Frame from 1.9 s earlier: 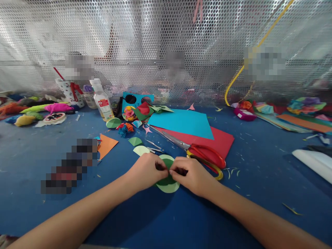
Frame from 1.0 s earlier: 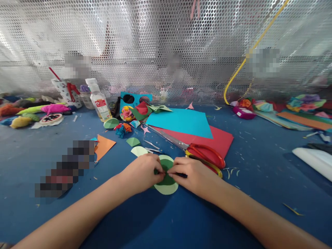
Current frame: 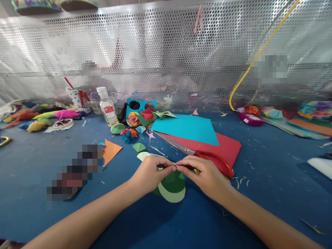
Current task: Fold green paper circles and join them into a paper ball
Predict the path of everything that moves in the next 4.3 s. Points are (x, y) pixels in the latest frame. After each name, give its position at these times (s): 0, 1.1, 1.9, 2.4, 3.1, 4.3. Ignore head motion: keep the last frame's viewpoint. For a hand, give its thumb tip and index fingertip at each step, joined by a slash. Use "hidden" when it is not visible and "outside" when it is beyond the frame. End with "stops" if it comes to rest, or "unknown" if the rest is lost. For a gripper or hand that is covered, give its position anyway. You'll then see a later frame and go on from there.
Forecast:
left hand: (176, 167)/(178, 170) (176, 168)/(179, 168) (179, 167)/(181, 169) (179, 163)/(179, 164) (178, 164)/(179, 166) (183, 169)/(177, 169)
right hand: (180, 166)/(175, 167) (180, 166)/(180, 173) (182, 168)/(182, 174) (185, 166)/(184, 171) (186, 167)/(184, 172) (187, 169)/(183, 173)

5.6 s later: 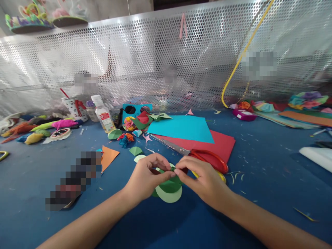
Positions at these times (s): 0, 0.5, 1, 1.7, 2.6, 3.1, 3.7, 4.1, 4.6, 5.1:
dark green paper circle: (173, 169) (172, 169) (174, 170) (172, 173) (171, 171) (171, 164) (159, 155) (141, 144) (148, 154) (145, 153)
left hand: (176, 172)/(170, 169) (173, 171)/(171, 170) (173, 174)/(177, 175) (177, 179)/(173, 173) (173, 176)/(170, 173) (168, 163)/(168, 159) (157, 155)/(160, 150) (142, 146)/(141, 141) (144, 152)/(146, 143) (135, 148)/(139, 144)
right hand: (178, 169)/(177, 174) (178, 169)/(177, 173) (178, 170)/(177, 175) (178, 173)/(177, 177) (178, 171)/(176, 176) (182, 164)/(176, 156) (175, 167)/(173, 160) (176, 172)/(173, 164) (171, 192)/(165, 173) (171, 199)/(164, 172)

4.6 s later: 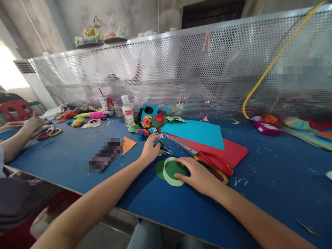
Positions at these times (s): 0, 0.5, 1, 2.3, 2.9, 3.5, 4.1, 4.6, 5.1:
dark green paper circle: (175, 170) (175, 169) (175, 163) (175, 165) (177, 152) (179, 150) (179, 154) (176, 157) (180, 155)
left hand: (158, 143)/(161, 136) (152, 138)/(155, 136) (152, 137)/(156, 137) (173, 174)/(179, 163) (170, 148)/(174, 149) (180, 156)/(179, 146) (178, 154)/(177, 154) (180, 163)/(180, 154) unknown
right hand: (176, 173)/(173, 160) (175, 177)/(173, 159) (180, 164)/(179, 169) (177, 170)/(175, 160) (179, 159)/(181, 154) (183, 156)/(185, 155) (183, 155)/(182, 156) (181, 158)/(180, 160) (184, 156)/(180, 149)

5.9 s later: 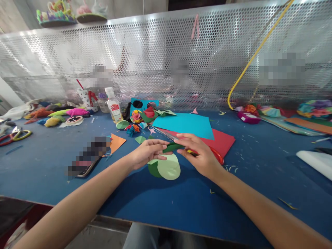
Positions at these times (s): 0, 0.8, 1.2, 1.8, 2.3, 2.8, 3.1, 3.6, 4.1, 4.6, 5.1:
dark green paper circle: (173, 147) (173, 146) (175, 151) (175, 151) (175, 153) (175, 156) (173, 148) (169, 151) (170, 150) (172, 152) (171, 155)
left hand: (167, 146)/(170, 144) (172, 150)/(172, 143) (174, 153)/(175, 150) (172, 155)/(174, 151) (172, 157)/(174, 152) (172, 160)/(175, 153) (172, 153)/(175, 151) (170, 156)/(172, 147) (175, 152)/(174, 150) (174, 152)/(170, 150) (174, 152)/(174, 149)
right hand: (180, 150)/(173, 142) (176, 154)/(180, 153) (176, 153)/(180, 139) (175, 154)/(177, 141) (175, 154)/(176, 142) (174, 159)/(173, 147) (179, 150)/(176, 135) (178, 155)/(172, 142) (174, 159)/(176, 156) (178, 150)/(176, 147) (181, 155)/(173, 152)

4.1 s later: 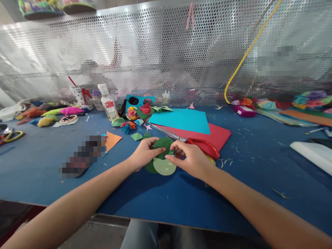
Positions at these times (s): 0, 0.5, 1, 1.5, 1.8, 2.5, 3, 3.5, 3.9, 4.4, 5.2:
dark green paper circle: (163, 147) (166, 148) (164, 152) (165, 150) (165, 150) (166, 154) (167, 150) (170, 150) (172, 149) (175, 162) (167, 147)
left hand: (168, 148)/(168, 146) (167, 148)/(164, 147) (167, 148)/(168, 145) (167, 153)/(166, 145) (167, 155)/(167, 145) (167, 150)/(169, 152) (166, 145)/(167, 153) (167, 157)/(168, 144) (167, 151)/(169, 151) (173, 179)/(173, 154) (164, 148)/(159, 146)
right hand: (168, 156)/(170, 152) (171, 146)/(170, 143) (174, 150)/(166, 148) (169, 152)/(167, 147) (169, 152)/(167, 149) (168, 152)/(168, 152) (172, 144)/(166, 140) unknown

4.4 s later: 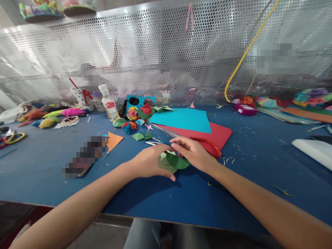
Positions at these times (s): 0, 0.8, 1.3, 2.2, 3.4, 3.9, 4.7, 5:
dark green paper circle: (177, 160) (170, 146) (170, 145) (168, 147) (169, 146) (165, 148) (167, 154) (167, 153)
left hand: (176, 178)/(175, 153) (167, 147)/(162, 145) (168, 150)/(169, 142) (168, 151)/(167, 141) (168, 152)/(170, 141) (168, 149)/(168, 140) (170, 152)/(173, 149) (169, 152)/(172, 149)
right hand: (173, 145)/(170, 143) (171, 151)/(169, 138) (175, 144)/(174, 145) (174, 148)/(174, 148) (175, 146)/(176, 146) (175, 149)/(170, 149) (173, 150)/(170, 145) (172, 150)/(170, 145)

